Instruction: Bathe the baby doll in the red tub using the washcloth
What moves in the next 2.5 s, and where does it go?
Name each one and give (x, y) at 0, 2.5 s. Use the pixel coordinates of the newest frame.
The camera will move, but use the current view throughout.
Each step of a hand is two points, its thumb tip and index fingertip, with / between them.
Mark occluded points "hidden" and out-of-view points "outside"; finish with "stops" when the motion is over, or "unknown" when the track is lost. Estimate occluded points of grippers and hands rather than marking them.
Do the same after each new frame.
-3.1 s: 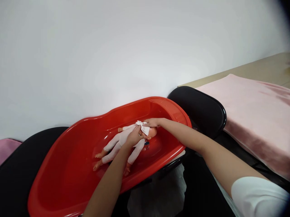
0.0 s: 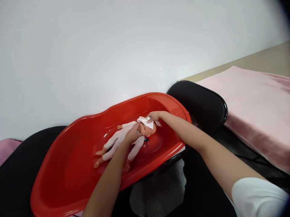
white washcloth with yellow print: (147, 122) (156, 129)
right hand: (147, 125)/(147, 123) (152, 127)/(154, 125)

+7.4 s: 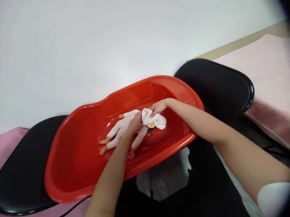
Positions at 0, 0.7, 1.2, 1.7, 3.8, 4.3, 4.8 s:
white washcloth with yellow print: (153, 119) (153, 119) (154, 117) (155, 115) stops

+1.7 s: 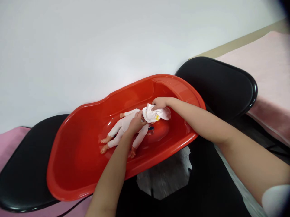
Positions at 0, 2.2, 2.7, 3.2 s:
right hand: (154, 113)/(154, 112) (153, 110)/(154, 108) (154, 106)/(153, 109) (153, 104)/(153, 108)

